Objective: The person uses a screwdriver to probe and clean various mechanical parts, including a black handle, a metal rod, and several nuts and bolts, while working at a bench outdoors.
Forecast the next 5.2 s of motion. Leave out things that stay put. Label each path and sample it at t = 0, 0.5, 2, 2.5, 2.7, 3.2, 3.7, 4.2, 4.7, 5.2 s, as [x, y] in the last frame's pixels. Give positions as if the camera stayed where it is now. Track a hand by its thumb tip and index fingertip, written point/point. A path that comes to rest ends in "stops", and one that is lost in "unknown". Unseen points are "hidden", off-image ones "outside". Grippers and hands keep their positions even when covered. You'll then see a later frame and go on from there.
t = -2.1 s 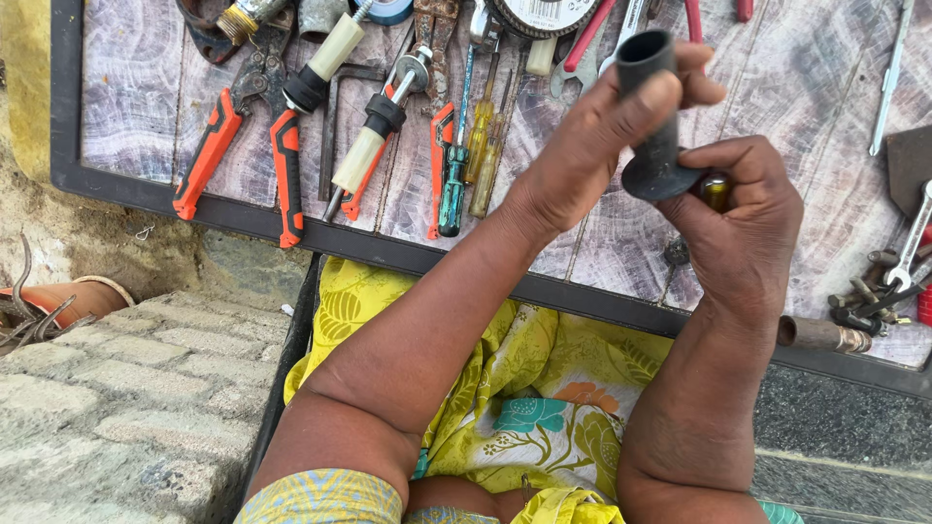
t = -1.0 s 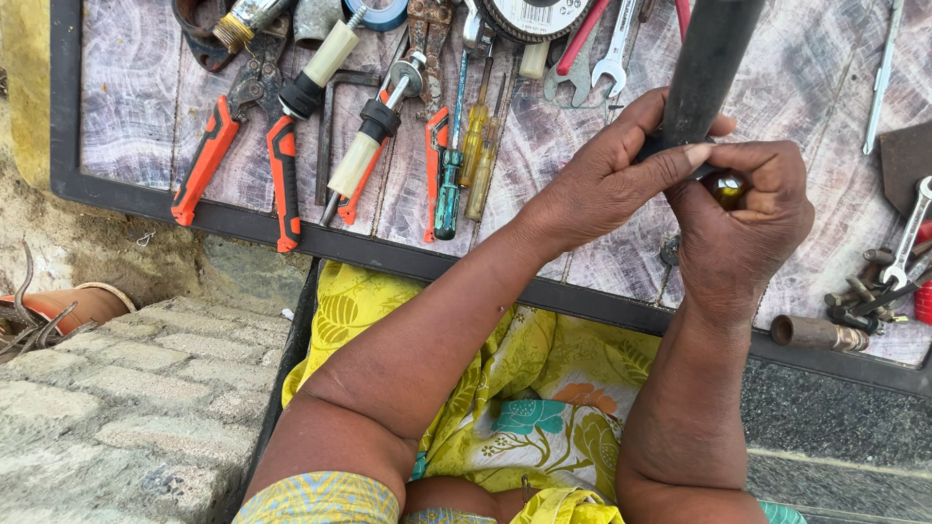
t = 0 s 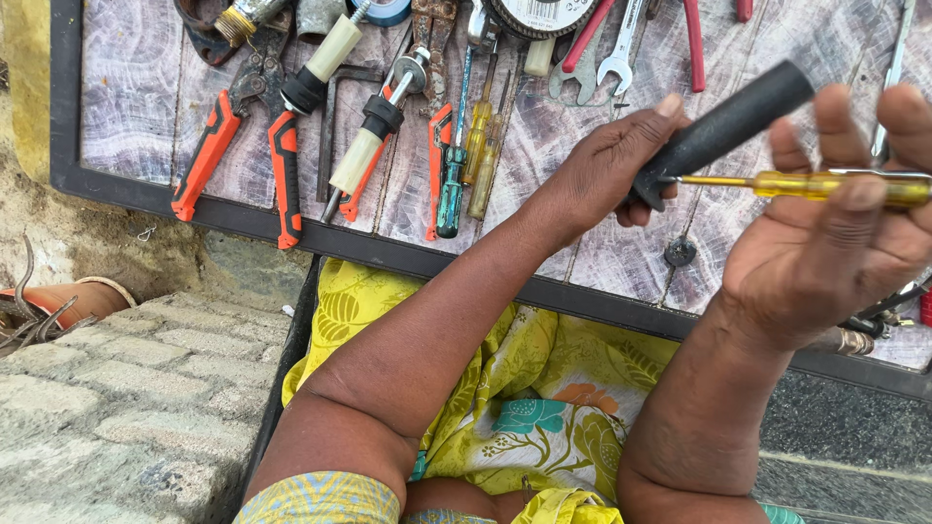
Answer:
black tubular handle with flange: [724, 128] [731, 124] [708, 140] [702, 136] [703, 136] [702, 135] [702, 136] [700, 116] [703, 105] [697, 102]
yellow tester screwdriver: [808, 183] [805, 170] [825, 165] [819, 159] [802, 156] [795, 153] [814, 153] [732, 154] [721, 140] [698, 148]
left hand: [666, 101]/[695, 135] [694, 142]/[682, 138] [675, 182]/[666, 86] [667, 168]/[665, 79] [667, 169]/[664, 79] [664, 168]/[661, 81] [663, 166]/[661, 79] [673, 168]/[653, 88] [676, 162]/[651, 80] [673, 155]/[641, 85]
right hand: [866, 173]/[894, 134] [815, 157]/[930, 130] [809, 151]/[871, 128] [817, 125]/[834, 130] [803, 120]/[833, 130] [798, 129]/[889, 110] [816, 123]/[847, 118] [739, 149]/[761, 164] [713, 164]/[723, 132] [687, 175]/[691, 147]

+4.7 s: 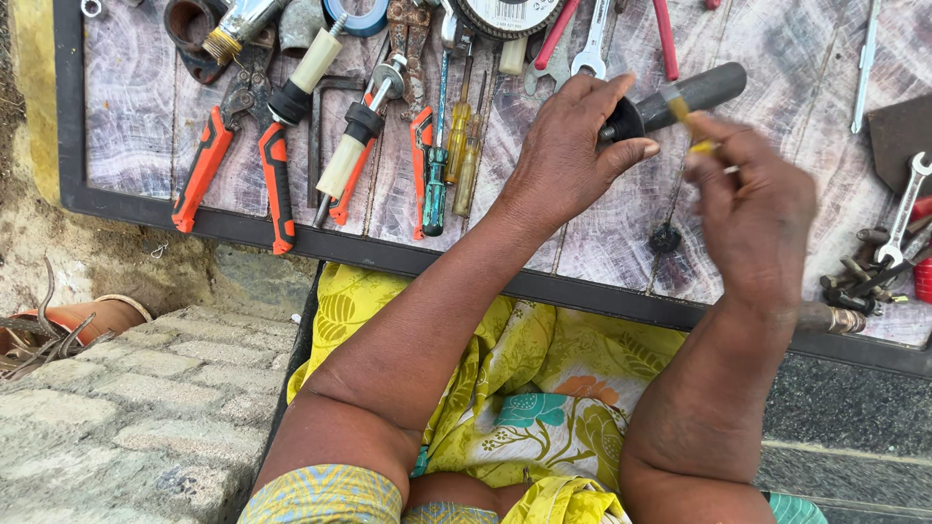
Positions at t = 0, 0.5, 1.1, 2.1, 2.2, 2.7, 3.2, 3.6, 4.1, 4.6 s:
yellow tester screwdriver: [696, 131] [675, 141] [680, 132] [670, 145] [684, 136] [671, 142] [665, 147] [716, 133] [716, 133] [725, 127]
left hand: [655, 155]/[626, 78] [651, 148]/[618, 83] [644, 125]/[611, 61] [644, 129]/[612, 65] [646, 135]/[627, 55] [640, 133]/[611, 57] [633, 106]/[612, 56] [630, 100]/[604, 59] [634, 99]/[614, 57] [633, 90]/[624, 62]
right hand: [690, 155]/[697, 123] [667, 167]/[668, 140] [672, 153]/[678, 130] [659, 161]/[668, 134] [680, 137]/[677, 124] [664, 151]/[665, 138] [651, 154]/[654, 127] [708, 143]/[711, 118] [718, 145]/[713, 137] [720, 137]/[722, 115]

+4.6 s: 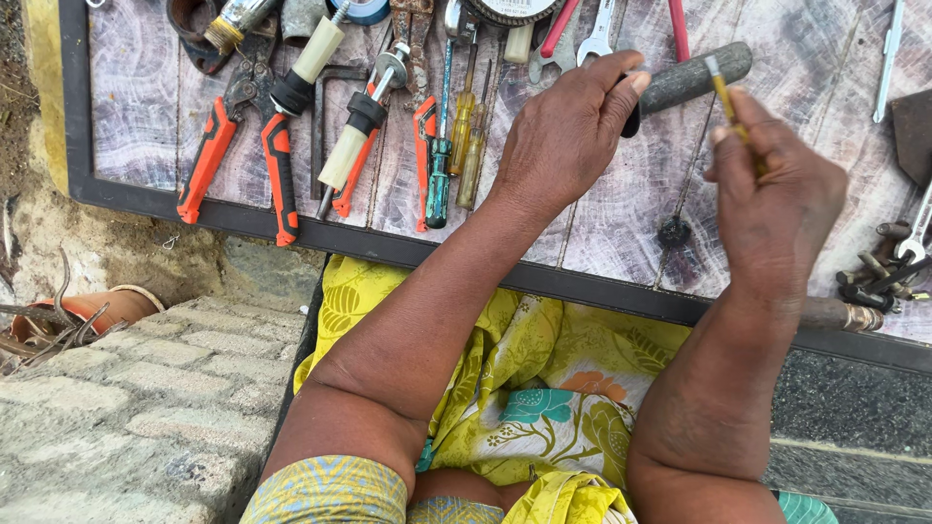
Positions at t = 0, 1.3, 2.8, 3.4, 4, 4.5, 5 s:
black tubular handle with flange: [683, 82] [680, 79] outside outside stops
yellow tester screwdriver: [735, 119] [713, 121] [758, 113] [769, 116] [833, 110] [780, 147] [744, 122]
thin silver metal rod: [890, 47] [890, 47] [890, 47] [890, 47] [818, 88] [767, 118] [695, 150]
left hand: [640, 82]/[632, 55] [639, 81]/[617, 41] outside [461, 33]/outside [583, 268]/[590, 215] [608, 216]/[617, 178] [600, 186]/[610, 149]
right hand: [730, 130]/[732, 107] [711, 137]/[716, 102] [743, 130]/[765, 95] [754, 127]/[780, 109] [816, 129]/[838, 121] [754, 159]/[764, 145] [738, 141]/[734, 130]

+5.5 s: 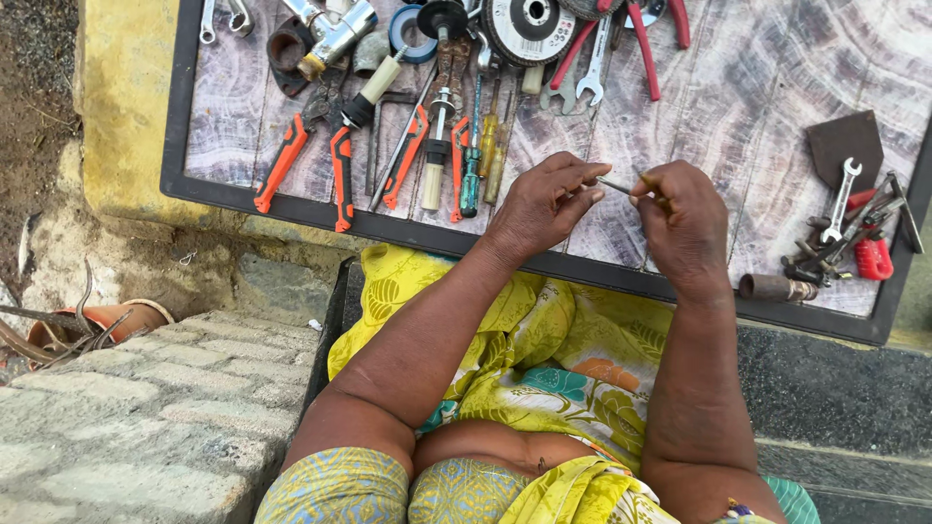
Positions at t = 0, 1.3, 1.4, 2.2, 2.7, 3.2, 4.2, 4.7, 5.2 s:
yellow tester screwdriver: [655, 191] [664, 184] [670, 187] [682, 190] [662, 183] [677, 164] [634, 179] [643, 177] [678, 188]
thin silver metal rod: [615, 185] [658, 164] [651, 163] [623, 166] [618, 163] [608, 176] [600, 179] [607, 174] [662, 177]
left hand: [599, 198]/[609, 167] [604, 199]/[613, 178] [593, 190]/[603, 175] [579, 180]/[574, 175] [575, 184]/[572, 173] [578, 180]/[574, 175] [581, 179]/[574, 172] [595, 181]/[591, 168] [612, 196]/[613, 156]
right hand: [639, 191]/[641, 189] [648, 170]/[659, 151] [654, 172]/[663, 152] [675, 198]/[678, 180] [657, 190]/[657, 177] [645, 168]/[666, 149] [619, 185]/[628, 180] [620, 178]/[633, 172] [657, 181]/[656, 177]

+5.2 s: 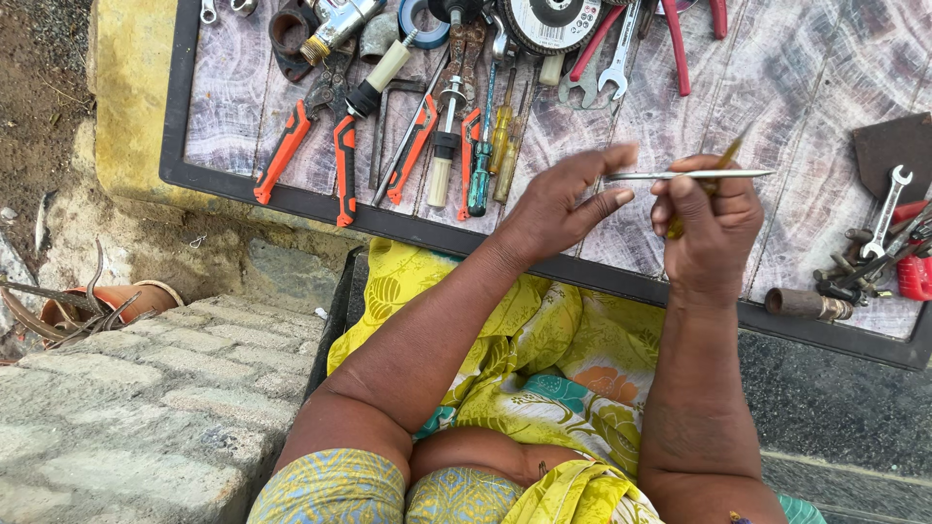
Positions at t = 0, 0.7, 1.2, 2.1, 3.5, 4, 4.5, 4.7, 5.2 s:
yellow tester screwdriver: [705, 186] [741, 171] [689, 177] [649, 170] [679, 193] [679, 182] [659, 188] [680, 192] [641, 193]
thin silver metal rod: [687, 175] [631, 167] [631, 163] [627, 158] [628, 158] [628, 159] [630, 159] [623, 166] [623, 161]
left hand: [630, 194]/[633, 148] [599, 171]/[584, 172] [597, 167]/[593, 156] [597, 170]/[575, 174] [595, 173]/[578, 174] [594, 178]/[577, 178] [596, 178]/[578, 174] [595, 178]/[579, 175] [588, 181]/[579, 174]
right hand: [681, 178]/[681, 174] [728, 185]/[735, 156] [693, 189]/[693, 170] [645, 197]/[647, 170] [674, 191]/[668, 193] [675, 189]/[673, 179] [653, 199]/[658, 187] [677, 197]/[677, 182] [639, 206]/[645, 184]

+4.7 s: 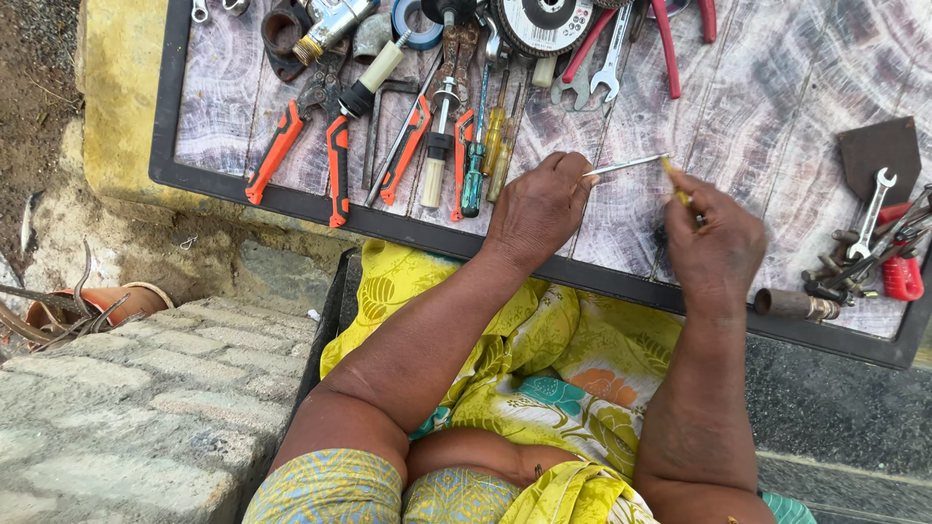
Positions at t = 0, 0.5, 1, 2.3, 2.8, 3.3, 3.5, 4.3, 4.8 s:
yellow tester screwdriver: [680, 191] [641, 192] [681, 180] [682, 176] [823, 199] [883, 165] [922, 146] [754, 166] [698, 181]
small silver open-ended wrench: [872, 213] [872, 213] [872, 213] [872, 213] [872, 213] [770, 185] [735, 176] [622, 145] [625, 152]
left hand: [594, 177]/[579, 174] [588, 180]/[578, 173] [586, 181]/[575, 176] [607, 176]/[614, 145] [625, 216]/[636, 194] [632, 221]/[642, 198] [634, 212]/[640, 184] [601, 175]/[606, 140] [596, 177]/[611, 146]
right hand: [677, 196]/[677, 181] [639, 205]/[645, 183] [676, 194]/[683, 173] [668, 183]/[693, 155] [808, 201]/[825, 192] [870, 205]/[902, 196] [868, 181]/[889, 168] [746, 201]/[755, 153] [690, 199]/[695, 173]

